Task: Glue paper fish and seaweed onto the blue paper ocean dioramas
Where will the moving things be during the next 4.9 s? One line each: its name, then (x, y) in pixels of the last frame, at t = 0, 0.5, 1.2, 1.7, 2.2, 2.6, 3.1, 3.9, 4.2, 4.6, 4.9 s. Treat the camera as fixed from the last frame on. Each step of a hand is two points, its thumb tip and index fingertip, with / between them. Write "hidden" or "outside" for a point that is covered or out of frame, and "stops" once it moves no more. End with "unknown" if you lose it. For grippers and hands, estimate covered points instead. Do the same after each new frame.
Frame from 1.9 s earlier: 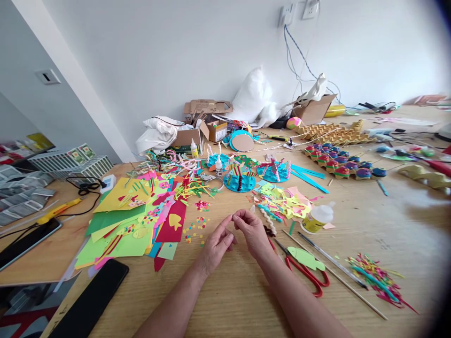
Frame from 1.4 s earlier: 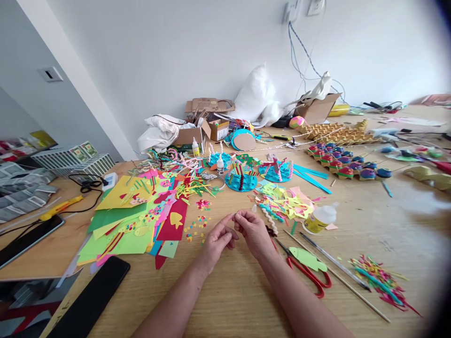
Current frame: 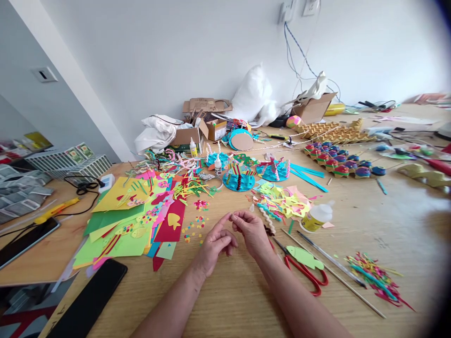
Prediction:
left hand: (231, 237)/(229, 214) (226, 237)/(229, 215) (230, 234)/(228, 214) (228, 233)/(227, 214) (229, 236)/(231, 216) (228, 235)/(230, 215) (226, 234)/(229, 215) (221, 234)/(231, 216) (222, 232)/(224, 212) (223, 229)/(226, 216) (222, 226)/(227, 224)
right hand: (232, 216)/(232, 218) (230, 217)/(233, 221) (234, 215)/(234, 218) (233, 218)/(231, 216) (232, 219)/(232, 221) (232, 217)/(230, 220) (231, 219)/(229, 220) (231, 218)/(234, 219) (233, 218)/(233, 218) (226, 223)/(226, 225) (223, 227)/(223, 232)

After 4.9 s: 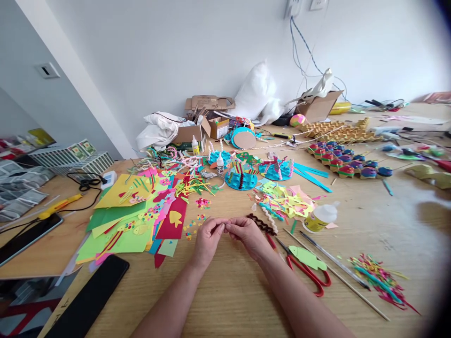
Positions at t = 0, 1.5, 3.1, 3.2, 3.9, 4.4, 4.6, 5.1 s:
left hand: (223, 225)/(229, 223) (217, 223)/(216, 215) (217, 223)/(216, 218) (217, 223)/(216, 218) (229, 232)/(230, 239) (219, 225)/(217, 229) (206, 226)/(212, 243) (211, 228)/(209, 250)
right hand: (225, 226)/(225, 230) (231, 217)/(235, 233) (381, 267)/(384, 282) (380, 265)/(382, 278) (284, 277)/(267, 272) (239, 243)/(236, 248) (226, 233)/(222, 235) (214, 233)/(210, 234)

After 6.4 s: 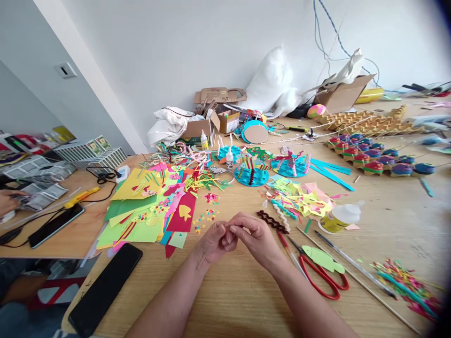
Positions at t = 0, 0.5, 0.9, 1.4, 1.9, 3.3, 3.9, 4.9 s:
left hand: (223, 227)/(224, 241) (235, 232)/(229, 234) (233, 230)/(226, 233) (234, 237)/(228, 229) (232, 234)/(228, 227) (231, 225)/(237, 226) (231, 224)/(238, 222) (231, 223)/(239, 220)

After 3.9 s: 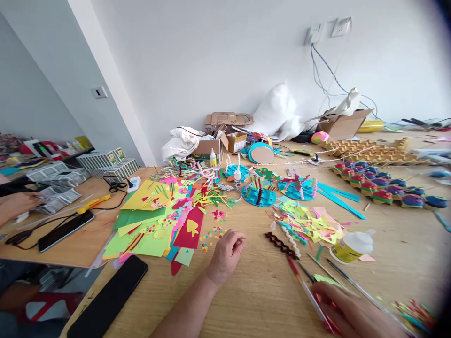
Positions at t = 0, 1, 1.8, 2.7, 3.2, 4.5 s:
left hand: (240, 243)/(247, 241) (240, 242)/(248, 240) (242, 242)/(249, 242) (256, 255)/(265, 255) (251, 251)/(258, 253) (245, 248)/(254, 254)
right hand: (320, 300)/(310, 296) (257, 282)/(250, 285) (237, 263)/(229, 261) (232, 266)/(224, 261) (234, 269)/(226, 259) (233, 269)/(225, 268)

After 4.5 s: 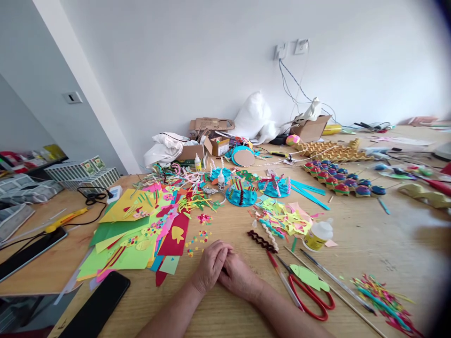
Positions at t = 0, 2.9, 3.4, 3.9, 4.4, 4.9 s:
left hand: (226, 248)/(235, 252) (179, 219)/(189, 213) unknown
right hand: (218, 270)/(210, 271) (214, 265)/(218, 277) stops

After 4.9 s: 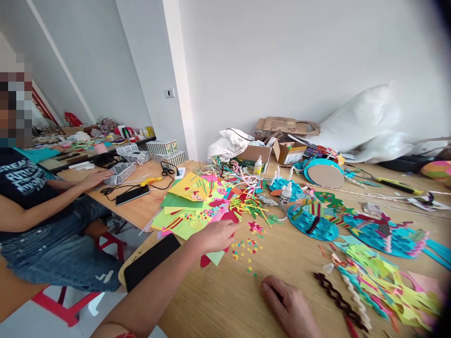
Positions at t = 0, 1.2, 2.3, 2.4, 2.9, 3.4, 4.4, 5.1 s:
left hand: (235, 238)/(243, 229) (279, 305)/(284, 305) (251, 262)/(262, 262) (251, 262)/(262, 262) (251, 265)/(261, 266) (252, 268)/(261, 269) (300, 330)/outside outside
right hand: (263, 284)/(267, 301) (274, 284)/(272, 294) (271, 287)/(265, 292) (270, 287)/(265, 292) (266, 288)/(263, 297) (261, 297)/(258, 305) unknown

